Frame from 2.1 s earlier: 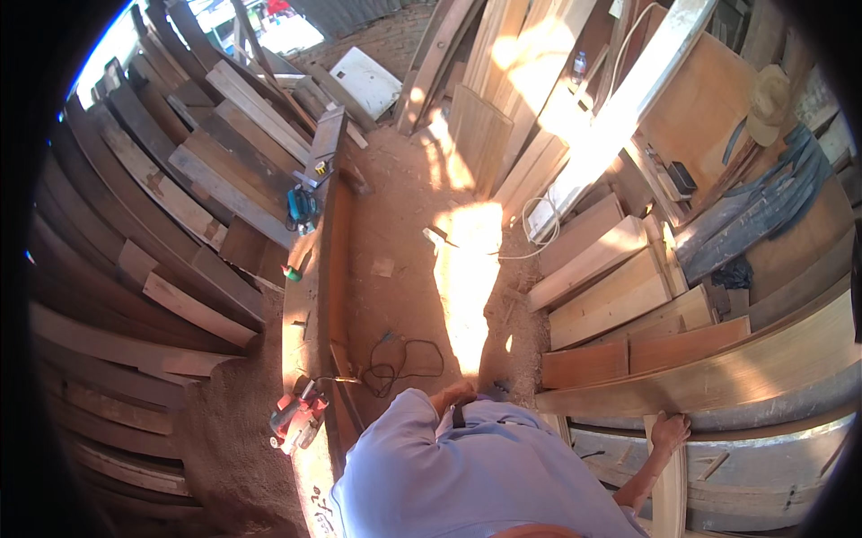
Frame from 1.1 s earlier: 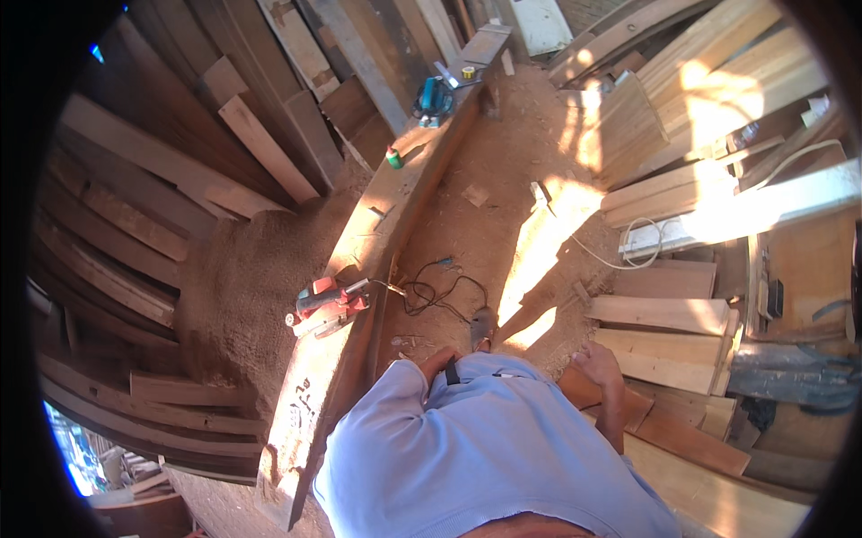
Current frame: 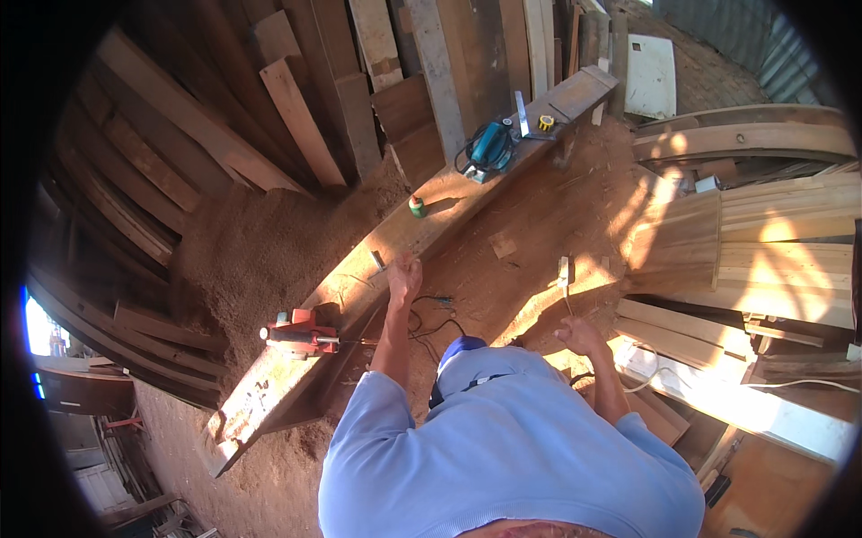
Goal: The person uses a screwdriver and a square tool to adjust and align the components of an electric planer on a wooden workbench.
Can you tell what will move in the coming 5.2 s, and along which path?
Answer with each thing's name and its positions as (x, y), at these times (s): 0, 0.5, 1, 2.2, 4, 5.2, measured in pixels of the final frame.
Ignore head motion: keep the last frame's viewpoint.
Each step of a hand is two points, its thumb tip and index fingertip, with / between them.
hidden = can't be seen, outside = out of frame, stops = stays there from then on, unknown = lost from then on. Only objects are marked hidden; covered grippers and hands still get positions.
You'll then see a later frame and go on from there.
metal T-handle socket wrench: (377, 261) (377, 261) (377, 261) (377, 261) (377, 261) (460, 184)
left hand: (414, 260)/(406, 254) (443, 200)/(423, 188) (495, 153)/(466, 146) (501, 187)/(499, 185) (413, 286)/(400, 298) (465, 206)/(473, 206)
right hand: (554, 333)/(562, 321) (539, 267)/(543, 258) (548, 206)/(552, 204) (524, 163)/(523, 164) (491, 164)/(489, 165) (471, 194)/(456, 191)

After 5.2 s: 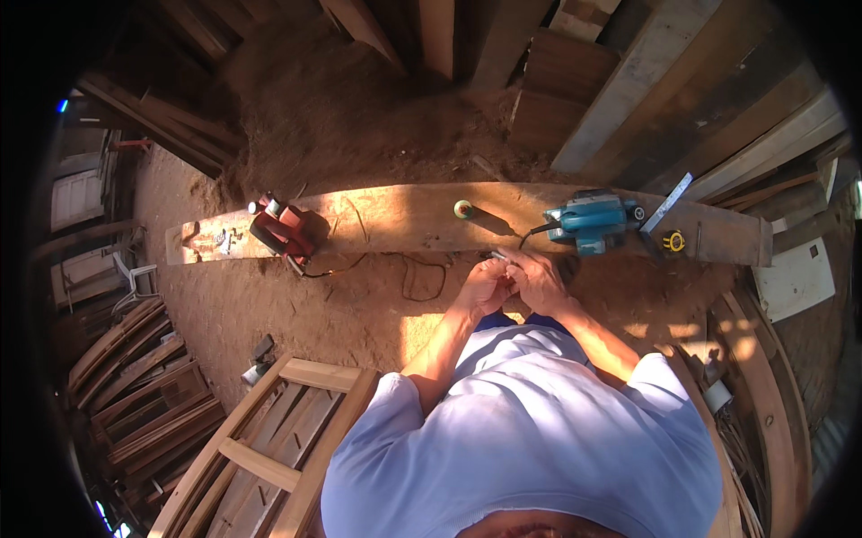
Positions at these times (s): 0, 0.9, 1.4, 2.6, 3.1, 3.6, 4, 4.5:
teal electric planer: (593, 221) (593, 221) (593, 221) (587, 229) (542, 225) (522, 221) stops
metal T-handle socket wrench: (502, 258) (562, 240) (630, 234) (641, 230) stops
small green bottle: (463, 210) (417, 216) (408, 224) (408, 224) (408, 224) (408, 224) (408, 224) (404, 217)
left hand: (502, 256)/(508, 263) (428, 216)/(413, 205) (412, 231)/(378, 209) (568, 231)/(564, 220) (513, 222)/(512, 226) (504, 230)/(494, 224) (435, 243)/(406, 246) (409, 221)/(389, 212)
right hand: (508, 268)/(503, 244) (559, 247)/(554, 250) (620, 237)/(614, 234) (628, 238)/(637, 226) (564, 236)/(563, 219) (527, 235)/(554, 222) (531, 238)/(553, 222) (534, 235)/(554, 220)

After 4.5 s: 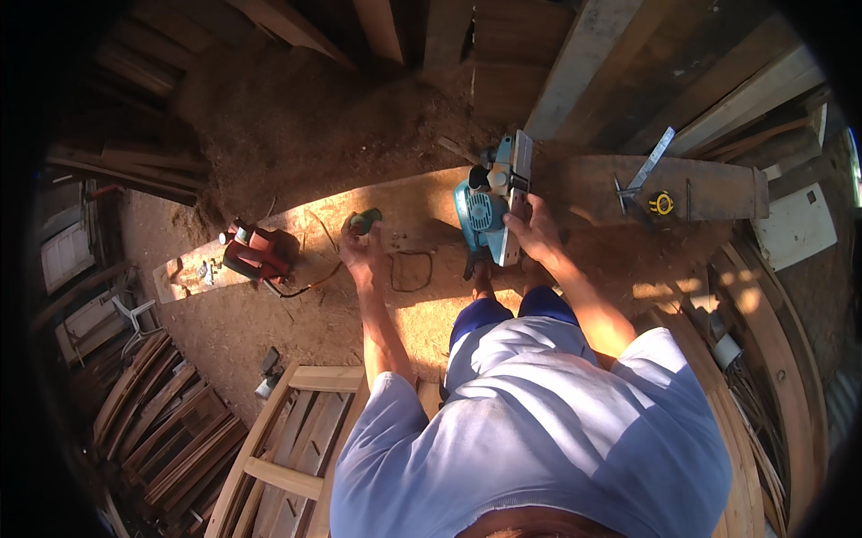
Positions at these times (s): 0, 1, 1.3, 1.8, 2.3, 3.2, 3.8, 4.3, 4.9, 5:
teal electric planer: (496, 202) (493, 198) (493, 198) (490, 202) (494, 202) (502, 214) (493, 221) (497, 218) (505, 199) (512, 185)
metal T-handle socket wrench: (622, 194) (622, 190) (615, 187) (604, 185) (562, 204) (540, 192) hidden hidden hidden hidden
left hand: (372, 223)/(351, 216) (379, 256)/(346, 253) (481, 179)/(448, 149) (494, 181)/(472, 157) (499, 186)/(477, 160) (540, 162)/(552, 141) (551, 183)/(545, 181) (556, 180)/(537, 178) (553, 137)/(547, 139) (524, 116)/(520, 111)
right hand: (506, 217)/(526, 196) (612, 203)/(621, 193) (610, 201)/(615, 187) (596, 207)/(602, 196) (559, 205)/(558, 205) (532, 192)/(526, 198) (527, 192)/(526, 199) (519, 193)/(518, 189) (522, 206)/(517, 191) (531, 207)/(525, 194)

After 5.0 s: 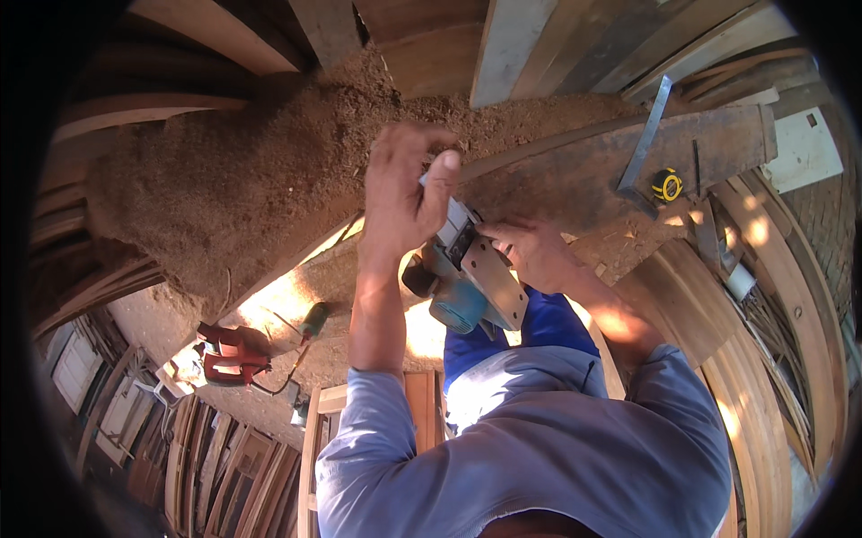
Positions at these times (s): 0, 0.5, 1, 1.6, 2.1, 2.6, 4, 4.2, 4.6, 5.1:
left hand: (455, 155)/(447, 139) (419, 214)/(387, 194) (495, 204)/(485, 196) (508, 216)/(475, 213) (507, 222)/(470, 217) (413, 188)/(439, 166) (396, 234)/(351, 191) (448, 219)/(422, 155) (497, 217)/(487, 202) (496, 223)/(472, 209)
right hand: (500, 242)/(488, 226) (488, 230)/(480, 234) (477, 230)/(481, 232) (474, 242)/(482, 238) (471, 247)/(472, 241) (474, 258)/(465, 236) (482, 234)/(472, 239) (476, 235)/(468, 244) (473, 232)/(471, 233) (469, 243)/(474, 239)

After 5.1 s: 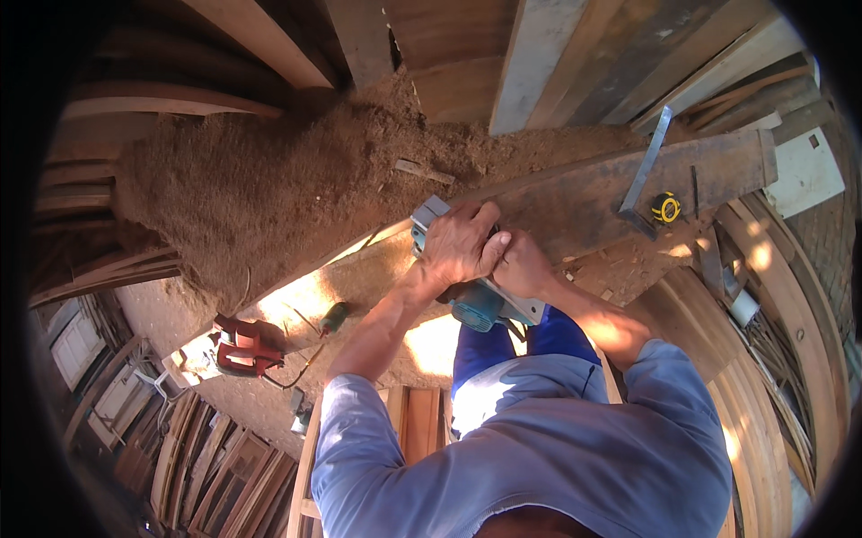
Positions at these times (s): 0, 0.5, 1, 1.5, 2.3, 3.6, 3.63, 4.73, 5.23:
teal electric planer: (475, 280) (475, 281) (472, 266) (472, 263) stops
metal T-handle socket wrench: hidden hidden hidden (500, 253) (494, 260) (554, 219) stops
left hand: (509, 235)/(488, 223) (507, 238)/(486, 236) (405, 234)/(399, 201) (471, 256)/(440, 203) (466, 252)/(443, 197) (467, 240)/(439, 189) stops
right hand: (485, 253)/(488, 250) (481, 262)/(488, 260) (493, 268)/(477, 254) (506, 262)/(499, 243) (503, 271)/(495, 245) (543, 237)/(549, 221) (535, 237)/(539, 223) (538, 230)/(542, 219) (543, 234)/(546, 226)

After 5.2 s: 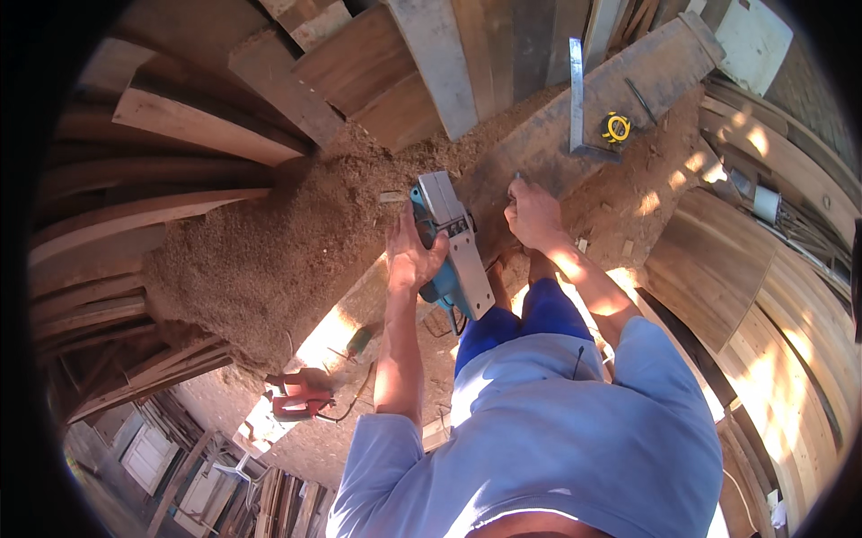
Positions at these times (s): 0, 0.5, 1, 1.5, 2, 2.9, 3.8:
metal T-handle socket wrench: (516, 186) (492, 230) (491, 227) (488, 222) (506, 208) (535, 185) (535, 185)
right hand: (515, 203)/(515, 195) (489, 224)/(484, 228) (487, 221)/(482, 225) (489, 228)/(484, 219) (481, 242)/(465, 223) (463, 223)/(468, 220) (463, 227)/(466, 221)

